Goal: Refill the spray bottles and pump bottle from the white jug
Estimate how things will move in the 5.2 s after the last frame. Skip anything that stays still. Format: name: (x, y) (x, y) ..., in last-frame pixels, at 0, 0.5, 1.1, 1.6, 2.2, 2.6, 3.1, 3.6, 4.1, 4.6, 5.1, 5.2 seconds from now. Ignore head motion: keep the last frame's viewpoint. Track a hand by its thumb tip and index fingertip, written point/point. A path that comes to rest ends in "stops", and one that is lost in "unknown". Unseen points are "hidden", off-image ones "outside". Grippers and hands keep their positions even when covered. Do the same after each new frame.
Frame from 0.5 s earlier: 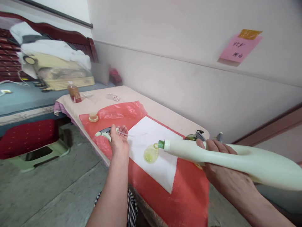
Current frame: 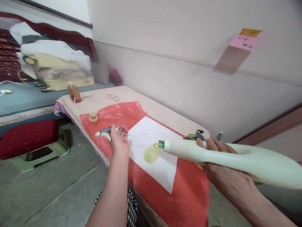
white detergent jug: (231, 159) (232, 158) (233, 157) (235, 156) (237, 156) (237, 153) (237, 151) (232, 149) (227, 145) (224, 142) (220, 137) (219, 137)
right hand: (207, 155)/(197, 139) (209, 155)/(197, 140) (208, 154)/(198, 139) (210, 153)/(199, 138) (211, 152)/(200, 137) (211, 150)/(200, 137) (210, 149)/(198, 136) (205, 148)/(191, 136) (202, 146)/(185, 135) (201, 143)/(183, 133) (196, 141)/(177, 133) (196, 141)/(176, 133)

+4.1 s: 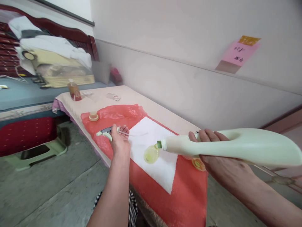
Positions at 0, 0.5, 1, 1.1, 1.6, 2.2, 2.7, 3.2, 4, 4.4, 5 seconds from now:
white detergent jug: (230, 146) (227, 143) (225, 138) (223, 138) (220, 136) (219, 132) (195, 118) (182, 122) (166, 126) stops
pale yellow spray bottle body: (151, 154) (151, 154) (151, 154) (151, 154) (151, 154) (151, 154) (151, 154) (151, 154) (151, 154) (160, 157) (176, 159)
grey and pale green trigger spray head: (108, 132) (107, 131) (104, 132) (104, 132) (104, 132) (104, 131) (105, 130) (109, 129) (126, 125) (146, 128) (168, 138)
left hand: (115, 124)/(119, 126) (114, 124)/(118, 127) (111, 124)/(115, 126) (111, 124)/(115, 126) (111, 124)/(115, 126) (111, 123)/(116, 126) (113, 123)/(117, 126) (116, 122)/(120, 125) (134, 120)/(136, 124) (156, 126)/(155, 128) (177, 138)/(178, 142)
right hand: (205, 147)/(188, 136) (204, 144)/(186, 134) (200, 142)/(180, 134) (199, 142)/(180, 133) (204, 145)/(175, 136) (204, 135)/(184, 130) (182, 123)/(188, 120) unknown

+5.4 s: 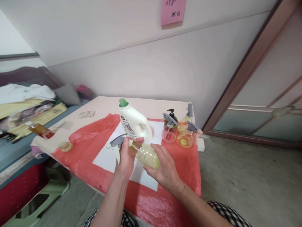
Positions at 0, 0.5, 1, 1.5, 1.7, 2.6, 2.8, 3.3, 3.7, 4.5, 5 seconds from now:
pale yellow spray bottle body: (147, 156) (147, 163) (147, 170) (141, 160) (139, 160) (137, 165) (140, 158) (147, 159) stops
grey and pale green trigger spray head: (118, 142) (119, 142) (117, 143) (112, 143) (110, 143) (119, 144) (123, 143) (143, 146) (146, 145) (143, 148) (140, 144)
left hand: (127, 137)/(134, 140) (129, 139)/(135, 143) (127, 140)/(132, 146) (119, 139)/(123, 143) (119, 139)/(122, 144) (124, 141)/(126, 143) (131, 144)/(130, 141) (145, 158)/(147, 148) (147, 163)/(146, 149) (143, 164)/(142, 147) (146, 157)/(145, 146)
right hand: (147, 165)/(150, 145) (146, 169)/(146, 152) (154, 152)/(141, 161) (151, 153)/(141, 159) (151, 152)/(141, 159) (138, 172)/(140, 156) (142, 173)/(143, 151) (146, 166)/(146, 150) (152, 161)/(153, 150) (147, 164)/(147, 147) (146, 165)/(147, 148)

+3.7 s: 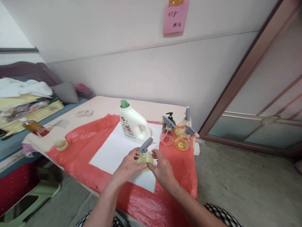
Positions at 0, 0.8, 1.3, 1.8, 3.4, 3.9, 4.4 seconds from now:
pale yellow spray bottle body: (145, 161) (144, 160) (143, 159) (160, 157) (160, 157) (154, 161) (155, 157)
grey and pale green trigger spray head: (145, 146) (141, 149) (139, 145) (160, 143) (162, 143) (153, 148) (157, 144)
left hand: (146, 164)/(145, 150) (142, 165)/(141, 148) (145, 158)/(144, 147) (157, 165)/(154, 152) (149, 151)/(147, 147) (144, 145)/(145, 142) (143, 152)/(149, 151)
right hand: (150, 162)/(151, 152) (145, 165)/(146, 149) (144, 166)/(146, 149) (160, 153)/(162, 144) (161, 153)/(159, 146) (160, 160)/(159, 152) (160, 146)/(155, 147)

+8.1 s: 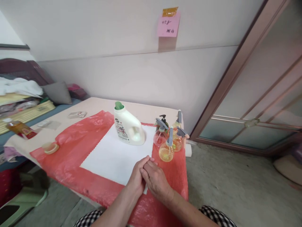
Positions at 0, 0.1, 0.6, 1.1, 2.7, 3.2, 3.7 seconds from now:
pale yellow spray bottle body: (166, 153) (166, 153) (166, 153) (166, 153) (166, 153) (159, 157) (142, 153)
grey and pale green trigger spray head: (170, 137) (170, 137) (170, 137) (170, 137) (170, 137) (163, 138) (127, 130)
left hand: (149, 156)/(152, 160) (149, 156)/(152, 160) (141, 151)/(136, 142) (142, 157)/(128, 143) (143, 158)/(130, 142) (154, 164)/(146, 147) (145, 153)/(139, 143)
right hand: (143, 168)/(141, 172) (143, 167)/(141, 171) (142, 162)/(142, 154) (148, 162)/(153, 142) (167, 151)/(173, 152) (158, 146)/(160, 144) (158, 146)/(151, 145)

